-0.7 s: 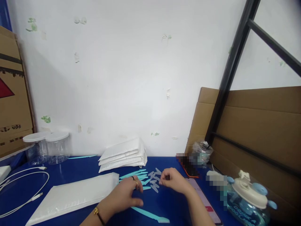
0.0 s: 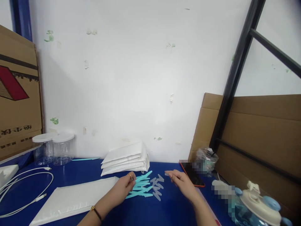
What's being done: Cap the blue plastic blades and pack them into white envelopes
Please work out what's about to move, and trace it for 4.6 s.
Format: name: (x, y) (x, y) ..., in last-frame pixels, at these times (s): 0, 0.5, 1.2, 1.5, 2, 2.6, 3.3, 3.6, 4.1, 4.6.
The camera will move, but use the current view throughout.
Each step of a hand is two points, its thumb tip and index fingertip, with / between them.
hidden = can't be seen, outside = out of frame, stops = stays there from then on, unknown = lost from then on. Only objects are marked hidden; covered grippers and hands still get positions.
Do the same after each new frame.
blue plastic blade: (143, 190) (143, 190) (143, 190) (143, 190) (143, 190) (146, 186) (144, 188) (145, 189) (148, 206) (143, 213)
blue plastic blade: (143, 177) (142, 175) (144, 183) (146, 191) outside stops
translucent blade cap: (167, 175) (160, 176) (156, 178) (153, 190) outside stops
translucent blade cap: hidden hidden hidden hidden hidden (157, 196) (158, 189) (155, 190) (156, 208) (153, 219)
left hand: (137, 181)/(134, 185) (140, 180)/(141, 189) (140, 183)/(141, 198) (142, 194)/(143, 210) (137, 201)/(139, 199) (138, 192)/(142, 189) (136, 188)/(136, 190) (137, 190)/(137, 191) (141, 203)/(139, 202) (137, 188)/(136, 194)
right hand: (168, 176)/(164, 176) (163, 175)/(160, 173) (160, 180)/(158, 178) (155, 192)/(155, 192) (159, 199)/(158, 196) (162, 197)/(160, 197) (162, 187)/(160, 189) (158, 188)/(158, 190) (159, 190)/(159, 191) (163, 192)/(162, 194)

